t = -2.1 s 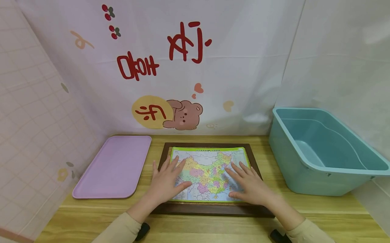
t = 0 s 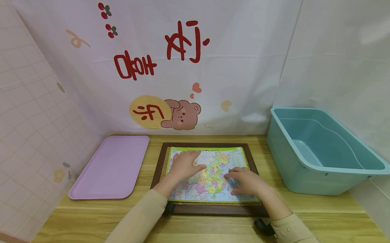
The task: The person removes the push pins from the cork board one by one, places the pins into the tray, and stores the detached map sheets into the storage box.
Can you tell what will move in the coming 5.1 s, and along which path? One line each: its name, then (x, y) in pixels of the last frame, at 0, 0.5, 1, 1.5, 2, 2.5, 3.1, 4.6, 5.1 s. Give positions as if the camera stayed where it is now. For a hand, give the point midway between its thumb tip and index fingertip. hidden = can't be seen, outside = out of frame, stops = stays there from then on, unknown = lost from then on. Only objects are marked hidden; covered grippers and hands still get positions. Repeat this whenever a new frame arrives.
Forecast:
left hand: (204, 160) (205, 155) (206, 151) (206, 148) (208, 149) stops

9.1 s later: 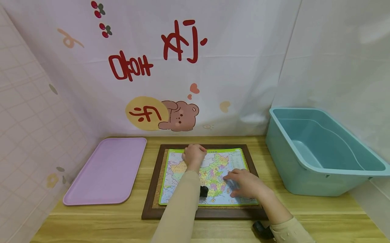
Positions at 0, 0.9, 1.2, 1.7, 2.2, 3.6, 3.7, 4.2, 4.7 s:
left hand: (207, 153) (206, 154) (206, 154) (205, 154) (204, 155) (203, 150) (203, 150) (196, 148) (181, 147)

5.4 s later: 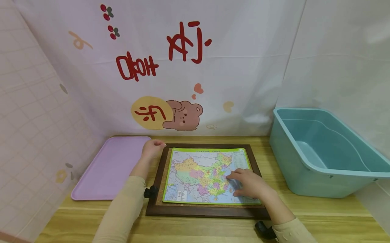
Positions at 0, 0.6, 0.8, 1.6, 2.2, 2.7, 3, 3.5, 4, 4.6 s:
left hand: (163, 146) (144, 148) (141, 149) (128, 150) (121, 156) (119, 162) (119, 163) (119, 164) (122, 159) (124, 155)

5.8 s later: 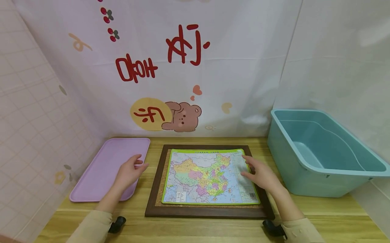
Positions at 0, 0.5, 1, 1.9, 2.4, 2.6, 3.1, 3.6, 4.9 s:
green-bordered map of China: (209, 175) (209, 175) (209, 175) (209, 175) (209, 175) (209, 175) (210, 175) (210, 175) (217, 155)
left hand: (143, 161) (151, 166) (155, 170) (158, 174) stops
right hand: (243, 166) (246, 164) (247, 163) (247, 161) (246, 161) (248, 159) (249, 160) (246, 162) (255, 146)

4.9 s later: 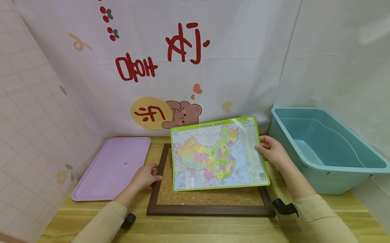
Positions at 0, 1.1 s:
green-bordered map of China: (218, 154) (232, 133)
right hand: (256, 144) (281, 125)

